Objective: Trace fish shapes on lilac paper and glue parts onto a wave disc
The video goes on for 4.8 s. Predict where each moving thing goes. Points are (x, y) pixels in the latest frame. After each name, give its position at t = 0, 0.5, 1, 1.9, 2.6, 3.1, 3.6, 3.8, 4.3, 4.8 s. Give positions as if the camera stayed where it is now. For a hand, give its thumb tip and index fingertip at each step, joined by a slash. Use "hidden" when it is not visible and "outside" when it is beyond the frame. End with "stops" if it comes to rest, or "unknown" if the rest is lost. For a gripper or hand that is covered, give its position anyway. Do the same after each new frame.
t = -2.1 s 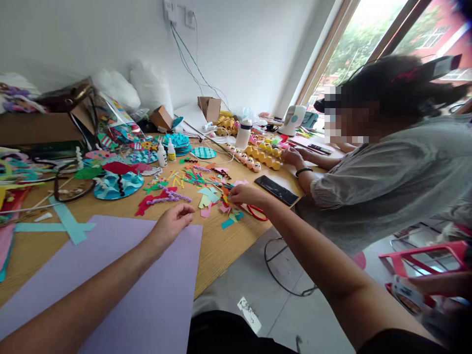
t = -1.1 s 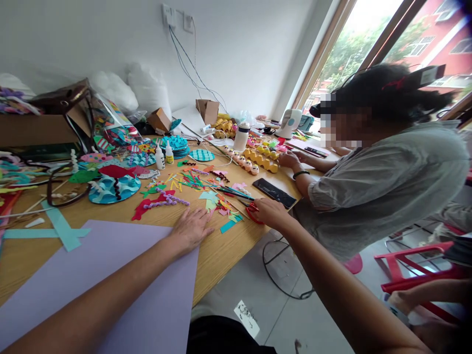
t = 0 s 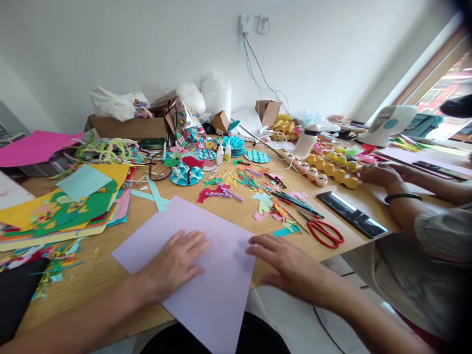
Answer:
lilac paper sheet: (193, 264) (188, 256) (184, 257) stops
light blue paper strip: (147, 197) (147, 197) (162, 201) (167, 194) (182, 220) (189, 215) (179, 222) (179, 221) (186, 218) (175, 211)
light blue paper strip: (156, 196) (156, 196) (154, 194) (162, 192) (197, 217) (200, 213) (191, 207) (197, 193) (188, 218) (177, 212)
left hand: (197, 262)/(209, 240) (164, 211)/(168, 201) (156, 201)/(165, 200) (160, 194)/(162, 197) (208, 265)/(206, 267) (208, 273)/(213, 272) (184, 211)/(197, 213) (179, 209)/(186, 206) (177, 206)/(192, 205) (181, 202)/(187, 203)
right hand: (264, 279)/(245, 253) (243, 331)/(219, 276) (234, 309)/(220, 281) (224, 284)/(212, 274) (198, 227)/(201, 235) (199, 219)/(199, 226) (188, 224)/(184, 235) (200, 214)/(199, 226) (182, 216)/(192, 241) (188, 221)/(200, 227)

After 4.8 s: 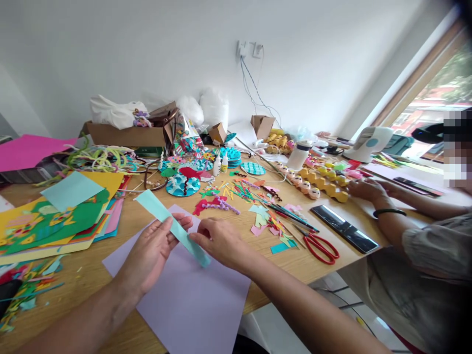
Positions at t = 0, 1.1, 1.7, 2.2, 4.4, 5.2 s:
light blue paper strip: (173, 227) (149, 199) (180, 224) (183, 224) (101, 181) (108, 181)
light blue paper strip: (175, 228) (151, 200) (181, 224) (184, 225) (103, 182) (109, 181)
left hand: (179, 217)/(185, 217) (155, 194)/(161, 193) (172, 199)/(177, 202) (164, 195)/(171, 198) (104, 165)/(104, 166) (186, 252)/(190, 232)
right hand: (186, 236)/(197, 243) (206, 224)/(207, 230) (184, 235)/(186, 242) (189, 236)/(188, 242) (224, 271)/(219, 277) (237, 250)/(230, 250)

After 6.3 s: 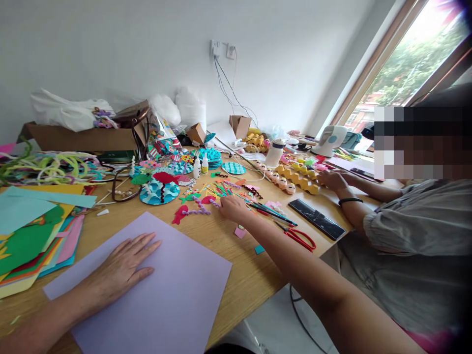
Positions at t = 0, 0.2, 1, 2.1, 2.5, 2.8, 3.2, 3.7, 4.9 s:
lilac paper sheet: (146, 287) (146, 287) (146, 287) (151, 284) (152, 282) (156, 282) (156, 288) (147, 280) (154, 263)
red paper scrap: (184, 210) (184, 210) (190, 209) (190, 210) (192, 204) (194, 201) stops
purple twisted pipe cleaner: (201, 209) (201, 209) (204, 208) (200, 209) (202, 204) (212, 203) stops
right hand: (223, 207)/(222, 208) (214, 204)/(216, 204) (208, 201)/(210, 202) (201, 211)/(205, 210) (203, 208)/(205, 209) (195, 219)/(196, 217) (178, 284)/(180, 258) (175, 278)/(185, 258) (205, 188)/(202, 186)

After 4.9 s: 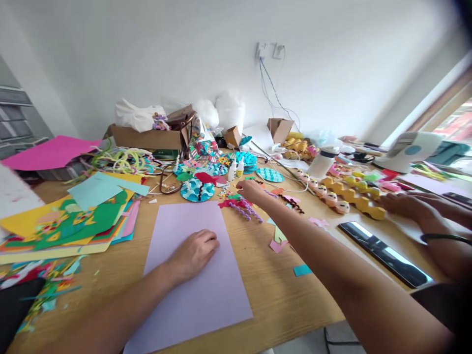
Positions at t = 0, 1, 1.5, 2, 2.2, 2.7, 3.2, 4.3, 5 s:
lilac paper sheet: (190, 261) (190, 261) (190, 261) (190, 261) (190, 261) (190, 261) (190, 261) (196, 253) (197, 257)
white paper fish template: (223, 184) (223, 184) (223, 178) (235, 177) (235, 192) (195, 261) (165, 311) (163, 320) (169, 322)
left hand: (213, 248)/(220, 248) (214, 246)/(221, 249) (213, 245)/(222, 248) (213, 244)/(223, 247) (214, 245)/(222, 246) (195, 253)/(197, 248) (138, 332)/(154, 295) (145, 343)/(165, 314) (155, 348)/(174, 304)

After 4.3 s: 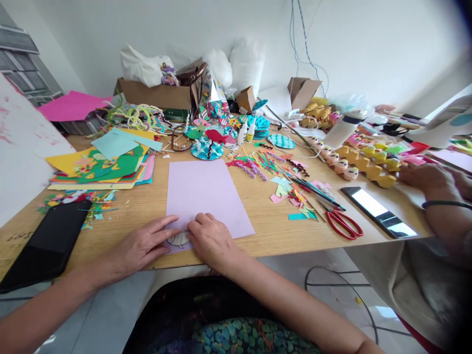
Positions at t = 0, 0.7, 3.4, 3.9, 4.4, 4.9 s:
slim gray pen: hidden hidden (303, 183) (307, 180) (292, 170) (235, 197)
left hand: (168, 244)/(181, 232) (175, 248)/(188, 223) unknown
right hand: (190, 234)/(190, 233) (217, 230)/(214, 209) (325, 189)/(322, 193) (317, 186)/(317, 190) (298, 174)/(295, 176) (235, 194)/(225, 190)

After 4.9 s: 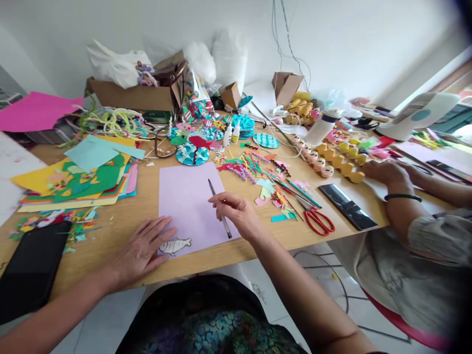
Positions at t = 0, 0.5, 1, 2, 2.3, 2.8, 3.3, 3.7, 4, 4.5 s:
slim gray pen: (220, 208) (202, 232) (185, 259) (187, 262) (189, 262) (196, 231) (188, 233) (188, 238) stops
left hand: (164, 252)/(178, 233) (166, 254)/(172, 232) (166, 256)/(171, 234) (159, 254)/(165, 252) (158, 253)/(166, 252) (162, 249)/(169, 250) (166, 245)/(170, 251) stops
right hand: (218, 207)/(209, 204) (200, 235)/(191, 230) (187, 249)/(178, 249) (191, 250)/(187, 248) (192, 249)/(187, 247) (189, 242)/(184, 228) (190, 246)/(185, 242) (191, 244)/(183, 244) stops

